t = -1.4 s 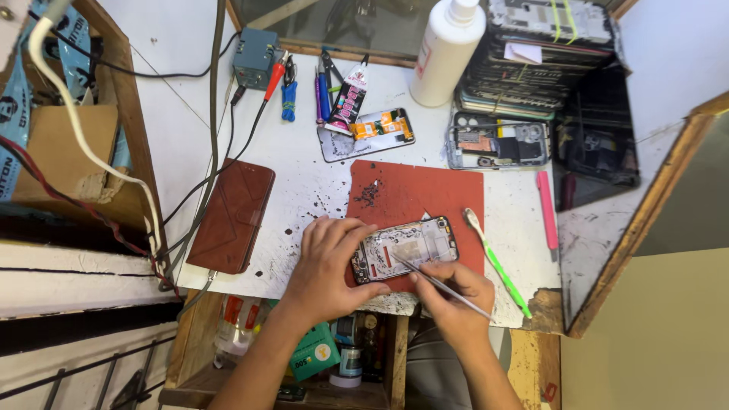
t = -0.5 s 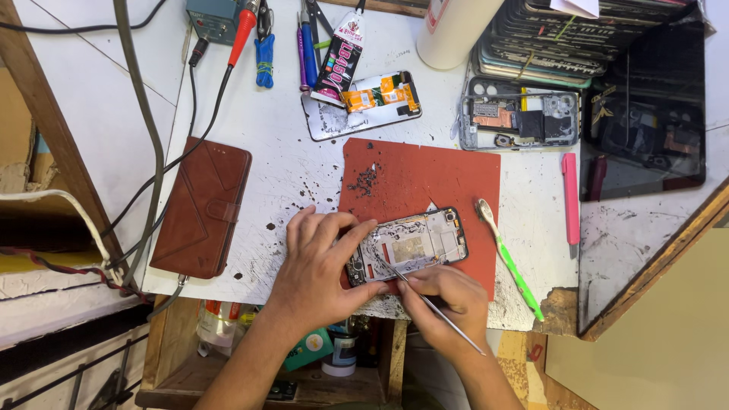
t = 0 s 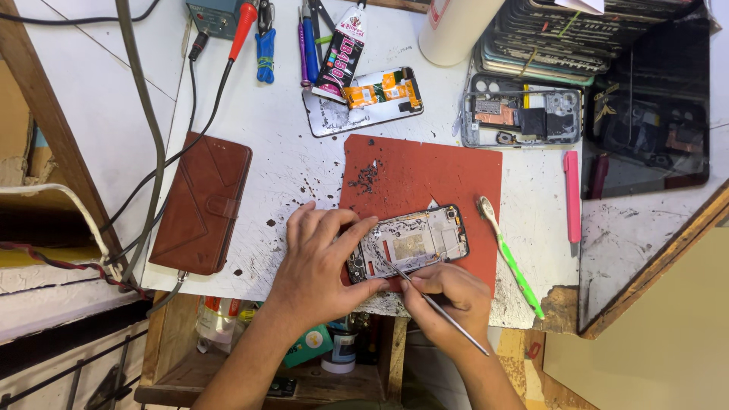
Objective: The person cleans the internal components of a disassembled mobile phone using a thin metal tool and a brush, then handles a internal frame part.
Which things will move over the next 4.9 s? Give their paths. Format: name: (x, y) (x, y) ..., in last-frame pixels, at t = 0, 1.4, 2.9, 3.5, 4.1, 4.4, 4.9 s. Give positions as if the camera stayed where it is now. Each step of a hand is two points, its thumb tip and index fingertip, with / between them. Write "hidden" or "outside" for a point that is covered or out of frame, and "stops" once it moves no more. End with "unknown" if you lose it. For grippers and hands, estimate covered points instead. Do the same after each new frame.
thin metal tweezers: (439, 310) (433, 309) (427, 312) (429, 314) (424, 304) (418, 299) (419, 298)
right hand: (406, 283)/(420, 288) (400, 283)/(412, 288) (391, 282)/(409, 291) (393, 283)/(409, 291) (391, 278)/(405, 283) (388, 275)/(402, 280) (388, 269)/(401, 278)

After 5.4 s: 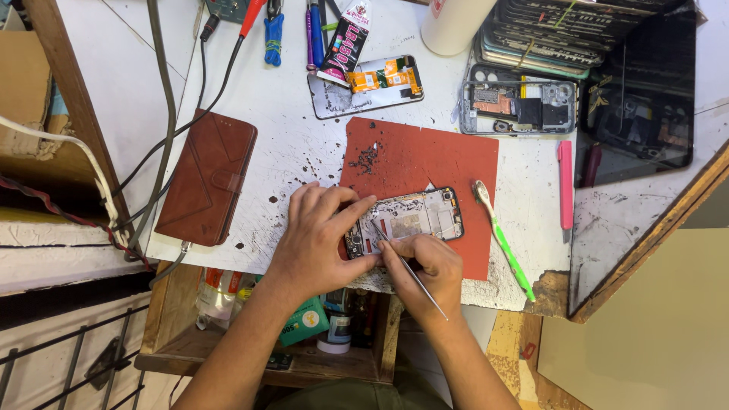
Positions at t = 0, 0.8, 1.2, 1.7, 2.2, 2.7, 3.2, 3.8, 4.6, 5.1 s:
thin metal tweezers: (412, 273) (413, 278) (435, 278) (453, 269) (453, 268) (456, 260) (446, 277) (433, 283) stops
left hand: (373, 261)/(370, 199) (373, 261)/(370, 199) (378, 240)/(370, 192) (371, 192)/(367, 198) (376, 168)/(387, 155) (378, 236)/(362, 176) (381, 270)/(361, 200) stops
right hand: (384, 246)/(398, 255) (385, 247)/(397, 255) (397, 254)/(409, 247) (422, 251)/(434, 250) (424, 249)/(435, 246) (422, 247)/(428, 235) (412, 260)/(423, 258) (403, 263)/(416, 268) stops

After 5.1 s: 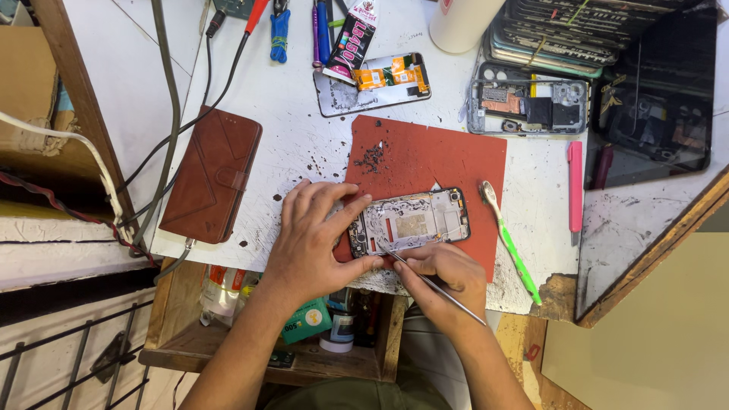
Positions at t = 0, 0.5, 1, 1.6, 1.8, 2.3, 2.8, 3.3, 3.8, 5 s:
thin metal tweezers: (433, 286) (432, 286) (425, 283) (429, 284) (430, 284) (435, 286) (430, 286) (428, 287) (427, 285) (451, 279)
right hand: (399, 266)/(414, 271) (400, 265)/(414, 271) (394, 265)/(407, 268) (395, 265)/(410, 268) (395, 265)/(410, 269) (400, 265)/(413, 270) (396, 265)/(409, 269) (397, 266)/(409, 269) (394, 264)/(407, 267) (413, 263)/(426, 258)

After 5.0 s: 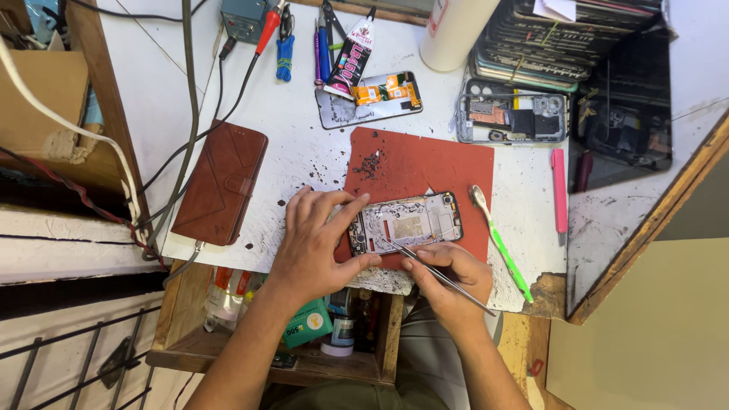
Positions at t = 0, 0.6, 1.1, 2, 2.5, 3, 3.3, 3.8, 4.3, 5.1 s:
thin metal tweezers: (443, 279) (427, 282) (440, 283) (473, 245) (444, 268) (419, 269) (413, 269) (409, 272) (410, 272) (406, 263)
left hand: (378, 264)/(363, 199) (376, 261)/(364, 202) (387, 244)/(384, 226) (442, 292)/(425, 281) (375, 267)/(348, 195) (378, 269)/(355, 203) (377, 268)/(356, 203) stops
right hand: (407, 264)/(419, 259) (396, 265)/(409, 263) (407, 273)/(422, 267) (511, 260)/(486, 244) (425, 260)/(433, 252) (398, 251)/(409, 255) (390, 248)/(405, 258) (387, 250)/(401, 258) (389, 250)/(401, 257) (387, 247)/(398, 253)

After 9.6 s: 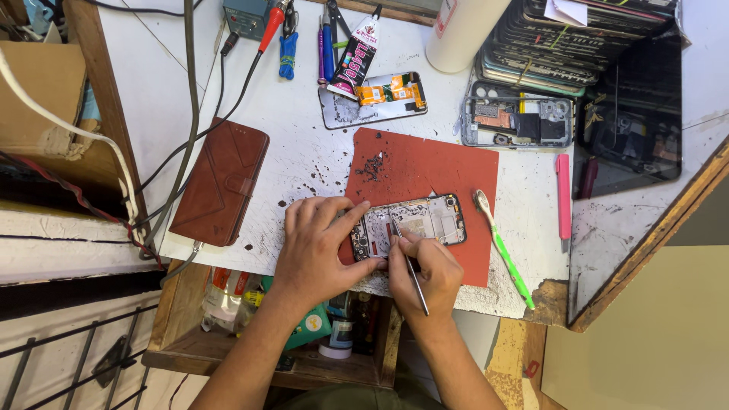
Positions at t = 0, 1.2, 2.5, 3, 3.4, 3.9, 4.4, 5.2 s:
thin metal tweezers: (410, 269) (409, 267) (417, 277) (418, 276) (422, 270) stops
left hand: (377, 265)/(363, 203) (379, 265)/(378, 220) stops
right hand: (396, 242)/(405, 251) (395, 244)/(404, 251) (402, 249)/(409, 252) (402, 247)/(410, 251) (408, 249)/(416, 254) stops

